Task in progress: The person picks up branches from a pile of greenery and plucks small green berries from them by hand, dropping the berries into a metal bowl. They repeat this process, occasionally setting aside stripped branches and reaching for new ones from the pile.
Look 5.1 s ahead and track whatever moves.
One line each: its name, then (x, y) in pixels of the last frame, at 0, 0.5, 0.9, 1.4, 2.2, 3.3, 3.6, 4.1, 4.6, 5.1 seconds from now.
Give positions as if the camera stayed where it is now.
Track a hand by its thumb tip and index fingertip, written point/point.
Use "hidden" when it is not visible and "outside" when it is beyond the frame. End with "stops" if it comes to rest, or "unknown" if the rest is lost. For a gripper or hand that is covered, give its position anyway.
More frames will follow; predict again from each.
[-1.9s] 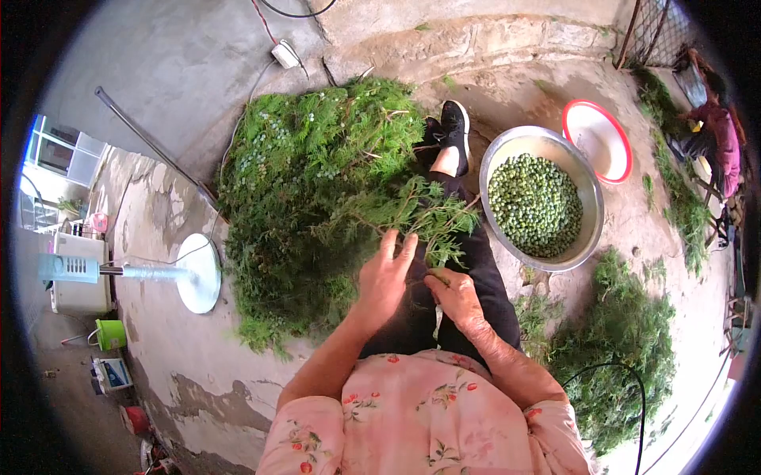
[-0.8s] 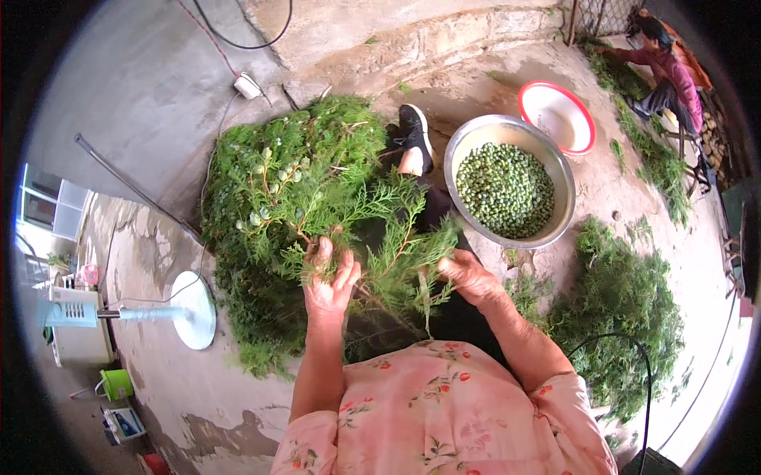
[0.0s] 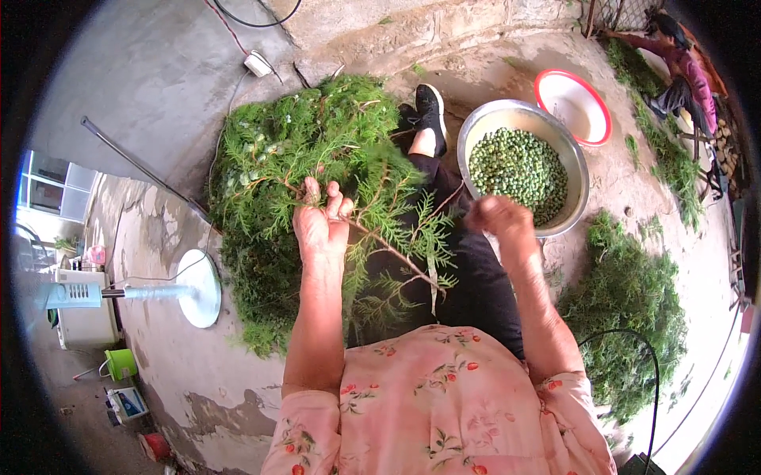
cypress branch with green berries: (351, 208) (388, 178) (381, 169) (355, 185) (348, 194) (385, 194) (377, 197) (376, 199) (374, 214) (369, 210)
left hand: (306, 178)/(316, 178) (403, 209)/(395, 202) (371, 243)/(375, 235) (307, 169)/(318, 169) (316, 192)/(307, 190) (393, 223)/(370, 215) (390, 221)/(371, 218) (391, 227)/(386, 232) (372, 213)/(365, 210) (372, 213)/(364, 213)
right hand: (484, 202)/(476, 207) (428, 223)/(438, 238) (438, 234)/(444, 240) (430, 270)/(436, 270) (429, 316)/(438, 313) (406, 212)/(400, 207) (429, 201)/(424, 196) (389, 221)/(388, 207) (442, 209)/(438, 205) (400, 264)/(395, 235)

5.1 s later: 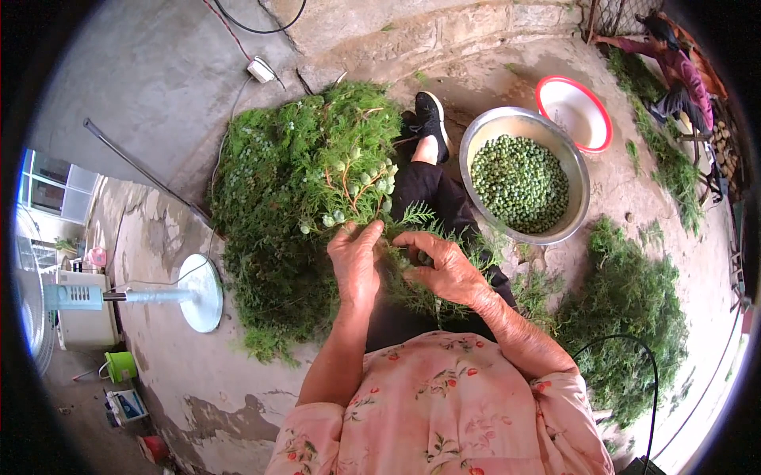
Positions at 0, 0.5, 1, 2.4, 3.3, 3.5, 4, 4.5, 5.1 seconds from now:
cypress branch with green berries: (375, 220) (380, 226) (382, 229) (403, 229) (398, 230) (403, 232) (406, 234) (405, 236) (410, 240)
left hand: (377, 223)/(370, 222) (371, 220)/(368, 218) (377, 217)/(372, 218) (412, 231)/(419, 237) (403, 237)/(408, 239) (409, 237)/(415, 237) (422, 237)/(421, 236) (405, 236)/(406, 238) (421, 248)/(413, 231)
right hand: (406, 273)/(400, 245) (400, 276)/(401, 255) (394, 285)/(403, 281) (434, 240)/(435, 246) (448, 219)/(446, 217) (435, 220)/(435, 228) (455, 216)/(449, 228) (547, 182)/(529, 178) (478, 212)/(473, 206)

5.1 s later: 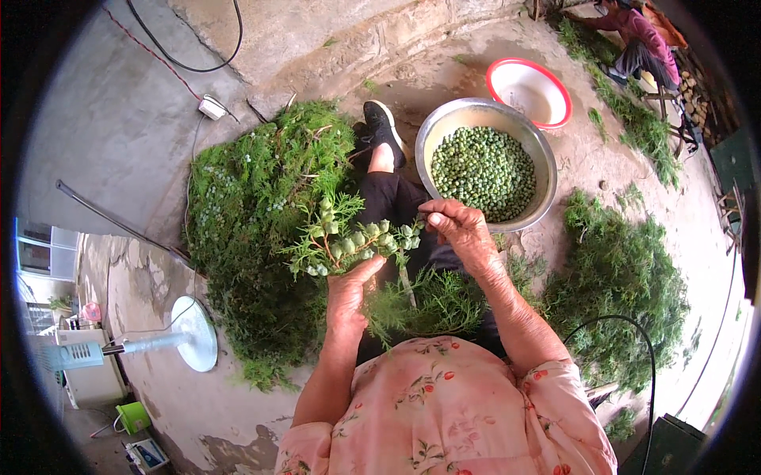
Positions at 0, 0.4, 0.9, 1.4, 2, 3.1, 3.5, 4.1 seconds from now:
right hand: (430, 216)/(426, 210) (423, 221)/(424, 221) (445, 207)/(438, 203) (421, 221)/(419, 226) (404, 239)/(403, 224) (417, 225)/(414, 232) (431, 222)/(427, 228) (424, 231)/(425, 228)

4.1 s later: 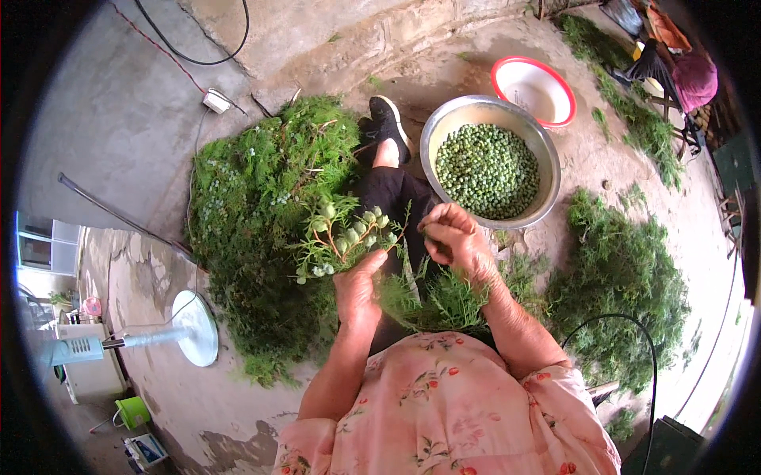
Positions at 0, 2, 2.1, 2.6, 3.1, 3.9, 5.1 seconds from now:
cypress branch with green berries: (363, 247) (308, 223) (302, 219) (327, 241) (373, 258) (387, 270) (400, 277)
left hand: (383, 254)/(375, 246) (227, 194)/(242, 180) (208, 192)/(224, 178) (324, 235)/(327, 227) (394, 271)/(397, 265) (395, 280)/(399, 285) (395, 285)/(397, 296)
right hand: (431, 224)/(432, 222) (509, 182)/(501, 179) (508, 183)/(500, 179) (474, 197)/(466, 198) (390, 266)/(392, 244) (403, 264)/(397, 261) (472, 197)/(464, 196)

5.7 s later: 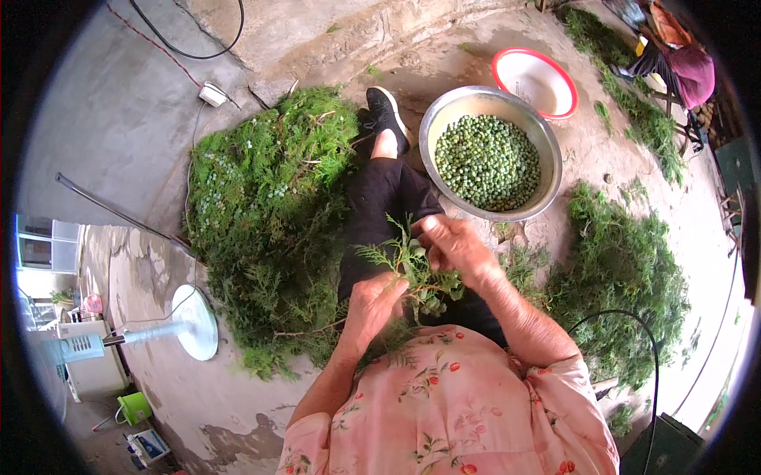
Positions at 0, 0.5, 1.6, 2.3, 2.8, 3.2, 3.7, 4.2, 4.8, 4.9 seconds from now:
cypress branch with green berries: (407, 271) (402, 274) (413, 278) (385, 264) (383, 263) (376, 261) (376, 258) (370, 264) (380, 270) (380, 271)
left hand: (403, 283)/(404, 289) (404, 285)/(402, 295) (401, 281)/(399, 295) (386, 280)/(384, 283) (389, 279)/(388, 280) (381, 279)/(380, 278) (377, 276)/(378, 277) (378, 280)/(374, 289) (387, 286)/(387, 283) (388, 288)/(387, 284)
right hand: (428, 217)/(422, 232) (401, 241)/(413, 237) (418, 247)/(424, 238) (461, 216)/(458, 223) (412, 273)/(422, 248) (460, 216)/(458, 224) (413, 269)/(416, 255) (475, 218)/(473, 221) (423, 248)/(418, 246) (420, 250)/(417, 246)

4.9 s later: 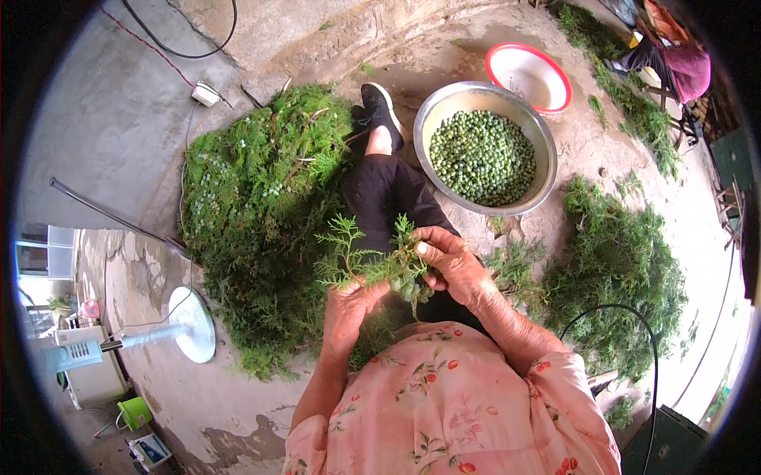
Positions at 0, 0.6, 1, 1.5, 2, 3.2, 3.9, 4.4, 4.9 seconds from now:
cypress branch with green berries: (378, 267) (378, 267) (377, 264) (371, 260) (368, 254) (367, 244) stops
left hand: (386, 285)/(385, 281) (386, 285)/(387, 282) (389, 285)/(388, 284) (374, 278)/(373, 283) (365, 277)/(366, 276) (378, 267)/(378, 261) (375, 261)/(371, 260) (373, 264)/(369, 260) (377, 268)/(373, 262)
right hand: (418, 245)/(415, 241) (418, 256)/(416, 243) (423, 248)/(419, 242) (479, 198)/(470, 192) (513, 159)/(508, 151) (386, 271)/(388, 251) (395, 266)/(397, 250) (426, 226)/(426, 226) (400, 266)/(398, 250)

